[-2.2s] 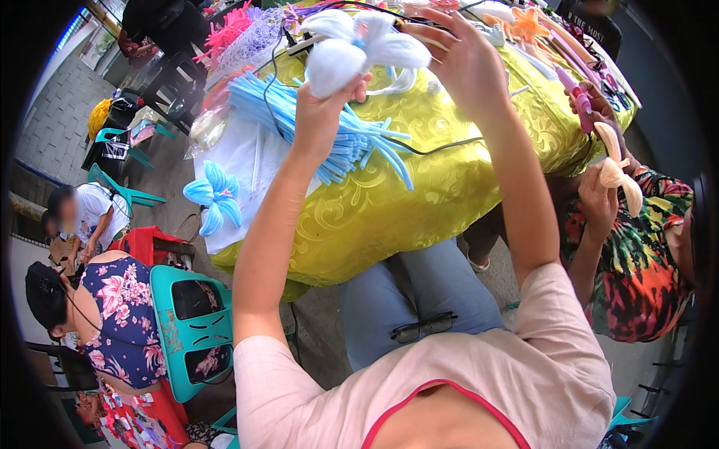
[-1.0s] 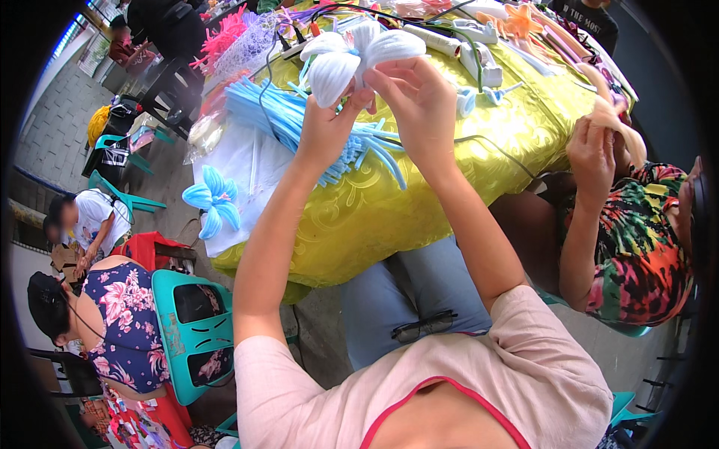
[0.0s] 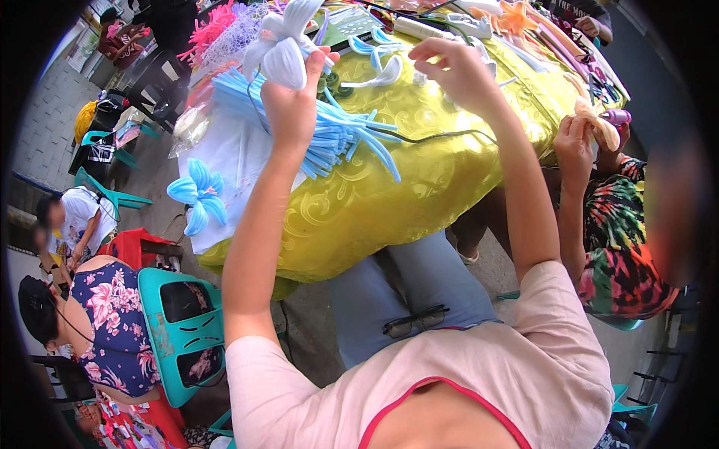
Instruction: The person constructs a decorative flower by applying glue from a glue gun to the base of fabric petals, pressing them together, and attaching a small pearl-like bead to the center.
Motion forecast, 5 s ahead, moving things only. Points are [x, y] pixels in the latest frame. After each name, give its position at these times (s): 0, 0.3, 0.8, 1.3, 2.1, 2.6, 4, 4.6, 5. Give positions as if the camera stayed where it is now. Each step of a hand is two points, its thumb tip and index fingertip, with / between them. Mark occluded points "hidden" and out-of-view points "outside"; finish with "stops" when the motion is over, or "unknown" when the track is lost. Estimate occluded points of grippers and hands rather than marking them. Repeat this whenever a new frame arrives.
white fabric flower with blue center: [283, 43] [294, 38] [324, 46] [329, 49] [336, 42] [328, 58] [332, 55] [328, 59] [324, 61]
single white fabric petal: [386, 73] [387, 75] [379, 58] [383, 50] [390, 48] [385, 52] [381, 57] [359, 85] [358, 86]
left hand: [320, 52]/[327, 50] [326, 53]/[333, 52] [340, 70]/[343, 60] [344, 78]/[356, 65] [339, 75]/[352, 64] [339, 89]/[346, 68] [347, 85]/[349, 75] [343, 83]/[337, 68] [343, 82]/[339, 67]
right hand: [420, 62]/[417, 54] [394, 69]/[398, 54] [390, 60]/[390, 51] [384, 57]/[396, 46] [398, 57]/[403, 50] [396, 58]/[408, 55] [363, 60]/[376, 26] [358, 73]/[361, 54] [359, 73]/[359, 55]

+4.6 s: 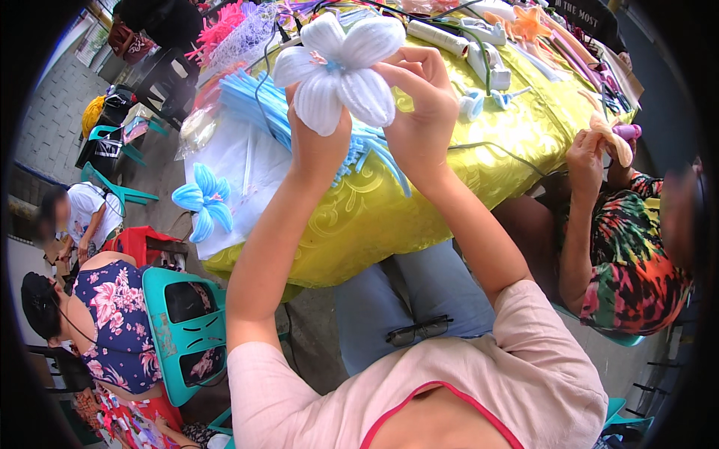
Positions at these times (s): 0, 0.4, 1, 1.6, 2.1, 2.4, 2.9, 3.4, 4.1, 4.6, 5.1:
white fabric flower with blue center: [335, 67] [331, 69] [349, 63] [353, 69] [349, 64] [355, 64] [353, 63] [345, 60] [351, 73] [357, 85] [332, 73]
single white fabric petal: [367, 95] [366, 97] [392, 81] [385, 92] [380, 95] [383, 97] [376, 100] [378, 90] [397, 93] [401, 91] [367, 92]
left hand: [350, 92]/[345, 75] [350, 91]/[346, 75] [328, 80]/[324, 62] [331, 86]/[333, 66] [342, 86]/[336, 63] [349, 86]/[339, 67] [353, 85]/[336, 69] [356, 83]/[337, 67] [356, 100]/[350, 80] [360, 102]/[359, 79] [354, 94]/[353, 75]
right hand: [366, 84]/[370, 64] [367, 84]/[367, 65] [379, 76]/[381, 60] [380, 80]/[386, 64] [384, 78]/[384, 67] [390, 83]/[389, 67] [385, 88]/[400, 64] [384, 87]/[398, 59] [398, 92]/[401, 74] [394, 89]/[405, 79] [375, 102]/[376, 71]

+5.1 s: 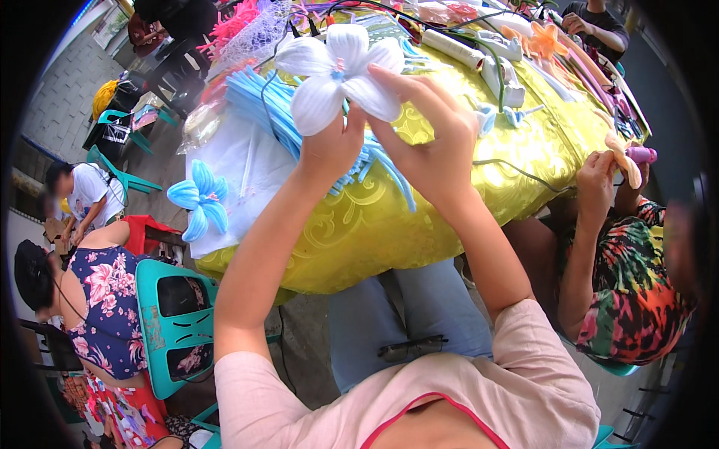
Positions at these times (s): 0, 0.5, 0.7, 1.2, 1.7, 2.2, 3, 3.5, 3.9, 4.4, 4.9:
white fabric flower with blue center: [339, 75] [353, 89] [350, 92] [340, 81] [340, 86] [336, 81] [329, 71] [343, 88] [325, 85] [327, 72] [326, 52]
single white fabric petal: [373, 98] [375, 123] [370, 127] [364, 115] [372, 121] [369, 114] hidden hidden hidden hidden hidden
left hand: [361, 99]/[361, 79] [370, 103]/[381, 90] [375, 108]/[384, 96] [360, 100]/[361, 87] [360, 94]/[365, 73] [341, 104]/[346, 85] [344, 113]/[325, 79] [355, 105]/[360, 79] [334, 109]/[342, 82] [322, 101]/[339, 84] [318, 69]/[343, 70]
right hand: [380, 108]/[383, 75] [393, 120]/[390, 98] [391, 124]/[385, 103] [392, 110]/[396, 78] [398, 101]/[383, 108] [384, 102]/[371, 117] [401, 75]/[399, 50] [395, 94]/[401, 62] [399, 110]/[398, 70] [390, 86]/[391, 57] [373, 57]/[369, 27]

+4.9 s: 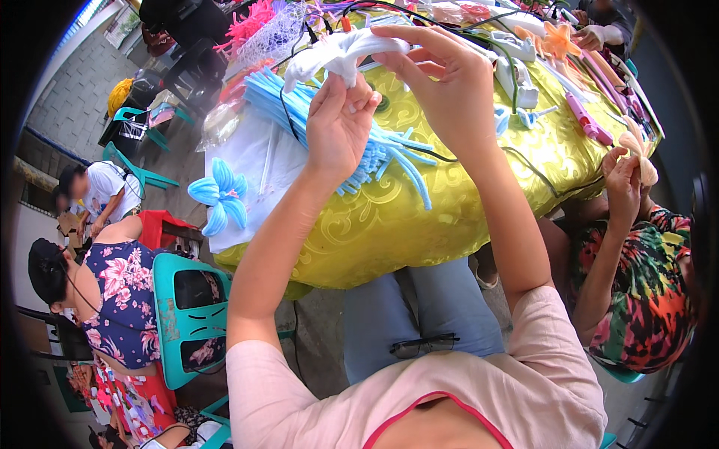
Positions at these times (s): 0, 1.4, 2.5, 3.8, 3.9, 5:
white fabric flower with blue center: [340, 54] [366, 117] [377, 99] [370, 79] [372, 78] [377, 86]
left hand: [333, 71]/[358, 71] [366, 125]/[378, 92] [381, 130]/[383, 99] [357, 100]/[364, 91] [360, 99]/[368, 90] [369, 110]/[374, 100]
right hand: [386, 59]/[382, 30] [374, 131]/[376, 108] [382, 118]/[385, 93] [416, 108]/[427, 26] [414, 108]/[414, 33] [397, 117]/[398, 103]

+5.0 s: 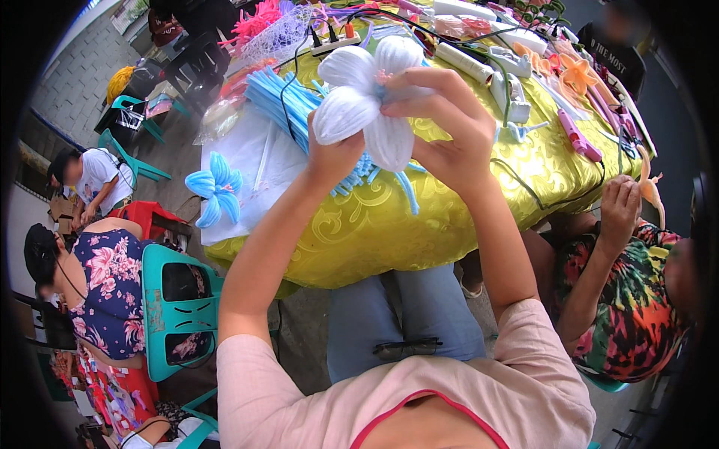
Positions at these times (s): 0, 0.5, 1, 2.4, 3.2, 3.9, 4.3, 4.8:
white fabric flower with blue center: [377, 92] [381, 99] [390, 108] [387, 121] [372, 101] [378, 79] [374, 79] [358, 69]
left hand: [367, 115]/[373, 105] [372, 120]/[374, 110] [387, 132]/[388, 118] [390, 131]/[387, 114] [374, 126]/[370, 112] [378, 103]/[380, 102] [381, 100]/[384, 98] [367, 90]/[371, 89]
right hand: [394, 124]/[397, 110] [398, 129]/[408, 118] [416, 133]/[426, 104] [450, 146]/[432, 95] [463, 136]/[468, 102] [412, 93]/[400, 90] [422, 84]/[404, 87] [486, 142]/[488, 123]

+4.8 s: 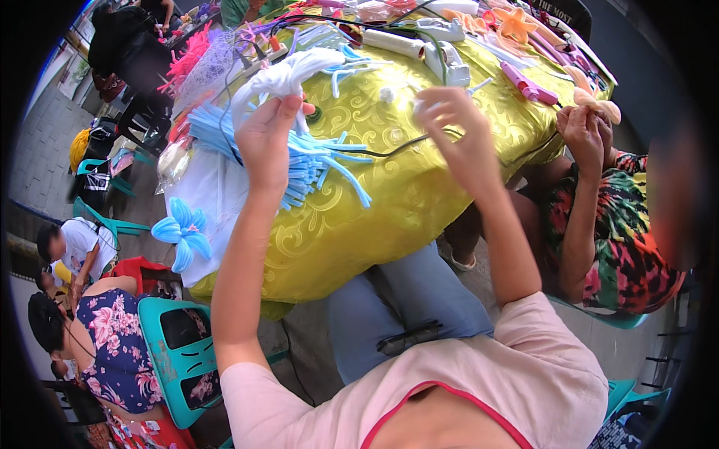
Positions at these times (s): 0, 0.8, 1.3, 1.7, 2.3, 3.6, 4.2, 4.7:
pink glue gun: [527, 85] [520, 84] [522, 49] [376, 78] [347, 86] [345, 86] [347, 90] [350, 83]
right hand: [426, 113]/[424, 93] [534, 94]/[534, 83] [513, 74]/[515, 61] [384, 121]/[395, 93] [361, 123]/[372, 91] [357, 121]/[370, 113] [360, 121]/[366, 105] [360, 116]/[371, 110]

